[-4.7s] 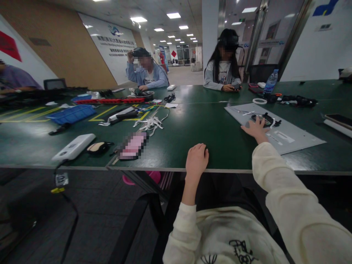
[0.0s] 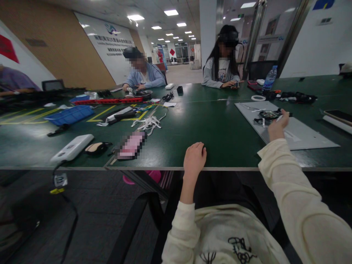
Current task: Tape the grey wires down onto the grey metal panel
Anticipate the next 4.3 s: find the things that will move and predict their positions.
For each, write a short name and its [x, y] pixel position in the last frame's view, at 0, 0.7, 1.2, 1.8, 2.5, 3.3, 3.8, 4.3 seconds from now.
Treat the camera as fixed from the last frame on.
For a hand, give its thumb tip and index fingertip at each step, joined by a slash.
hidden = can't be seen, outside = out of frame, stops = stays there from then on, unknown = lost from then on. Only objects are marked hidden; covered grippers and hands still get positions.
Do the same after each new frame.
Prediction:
circuit board in black bracket with grey wires: [269, 115] [267, 116] [267, 113] [270, 99] [218, 130] stops
white tape strip: [279, 118] [276, 114] hidden hidden [222, 120] [224, 124] stops
right hand: [281, 113]/[280, 112] [263, 116]/[265, 113] [273, 113]/[273, 112] [276, 105]/[275, 103] [225, 127]/[227, 113] [237, 121]/[237, 120] unknown

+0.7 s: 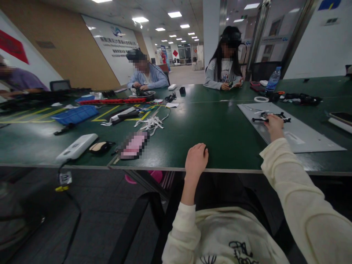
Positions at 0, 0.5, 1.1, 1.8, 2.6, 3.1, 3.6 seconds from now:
circuit board in black bracket with grey wires: [271, 117] [270, 114] [273, 100] [220, 131] stops
white tape strip: [279, 115] hidden hidden [224, 121] [226, 125] stops
right hand: [266, 118]/[268, 115] [276, 114]/[277, 114] [279, 107]/[279, 104] [227, 128]/[230, 114] [240, 122]/[239, 121] unknown

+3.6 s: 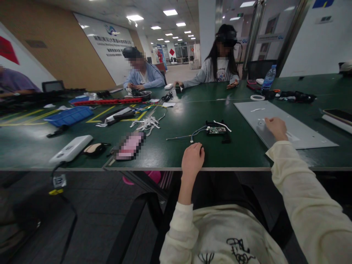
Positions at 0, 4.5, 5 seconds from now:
white tape strip: [257, 110] [193, 138] [194, 135]
white tape strip: [262, 122] [197, 132] [199, 129]
left hand: [202, 149]/[204, 145] [212, 131]/[208, 120] [216, 135]/[211, 118]
right hand: [266, 120]/[268, 122] [210, 117]/[215, 103] [244, 119]/[250, 118]

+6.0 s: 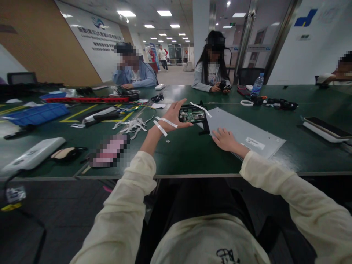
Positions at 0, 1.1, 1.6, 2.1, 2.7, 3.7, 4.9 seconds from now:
grey metal panel: [242, 133] [205, 146] [204, 142] [204, 142] [204, 145] stops
circuit board in black bracket with grey wires: [193, 115] [201, 135] [201, 134] [201, 134] [201, 135] [204, 135] [207, 134]
white tape strip: [160, 128] [169, 137] [146, 149] [143, 159] [140, 174] [158, 176] [198, 136]
white tape strip: [167, 121] [175, 133] [154, 145] [151, 152] [147, 164] [161, 164] [200, 131]
white tape strip: [201, 109] [209, 131] [207, 128] [207, 128] [206, 128] [209, 129] [211, 129]
left hand: [191, 126]/[187, 100] [193, 142]/[192, 124] [170, 143]/[170, 138] unknown
right hand: [213, 138]/[213, 131] [204, 176]/[194, 165] [219, 164]/[211, 149] [225, 157]/[220, 138] [207, 138]/[204, 131] [208, 140]/[210, 133] [218, 130]/[213, 130]

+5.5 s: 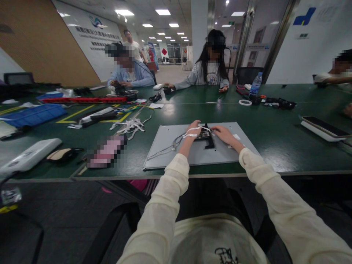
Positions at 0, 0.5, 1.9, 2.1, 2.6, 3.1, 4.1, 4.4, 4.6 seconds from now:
circuit board in black bracket with grey wires: [204, 134] [205, 134] [208, 135] [210, 135] stops
white tape strip: [191, 136] [191, 137] [195, 140] [197, 141] [198, 142] [199, 142] [199, 139] stops
white tape strip: [193, 130] [194, 130] [198, 134] [200, 134] stops
white tape strip: [207, 129] [208, 128] [218, 116] [218, 117] [213, 122] [213, 127] [215, 131] stops
left hand: [200, 127]/[201, 123] [200, 126]/[202, 123] [208, 130]/[206, 129] [210, 130]/[209, 129] stops
right hand: [215, 131]/[210, 130] [215, 130]/[211, 127] [222, 121]/[219, 122] [221, 122]/[219, 123] [218, 126]/[215, 126] [216, 128]/[213, 126] [219, 132]/[218, 128] [220, 133]/[222, 128] [223, 134]/[223, 127]

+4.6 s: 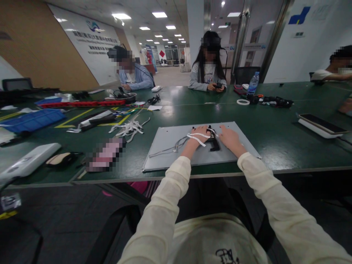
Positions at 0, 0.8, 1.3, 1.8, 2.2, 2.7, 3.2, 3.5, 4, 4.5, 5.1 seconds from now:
white tape strip: [197, 139] [170, 166] [171, 169] [174, 167] [188, 160] [189, 160] [185, 162] [190, 167] [196, 162] [202, 162] [203, 159]
white tape strip: [200, 134] [172, 156] [171, 158] [174, 157] [189, 150] [191, 150] [216, 138] [216, 141] [216, 140] [216, 143] [216, 144]
left hand: [208, 132]/[208, 128] [182, 147]/[178, 143] [178, 148]/[178, 145] [180, 145]/[179, 140] [193, 138]/[192, 134] [191, 140]/[192, 136] [187, 139]/[188, 133] [197, 139]/[199, 133] [209, 141]/[211, 140] [209, 144]/[209, 140] [209, 144]/[209, 142]
right hand: [222, 134]/[221, 127] [221, 135]/[219, 128] [221, 134]/[219, 128] [210, 131]/[207, 131] [200, 146]/[201, 152] [203, 146]/[205, 150] [223, 132]/[226, 139] [222, 135]/[226, 141] [222, 136]/[226, 141] [221, 140]/[225, 143] [220, 142]/[225, 144]

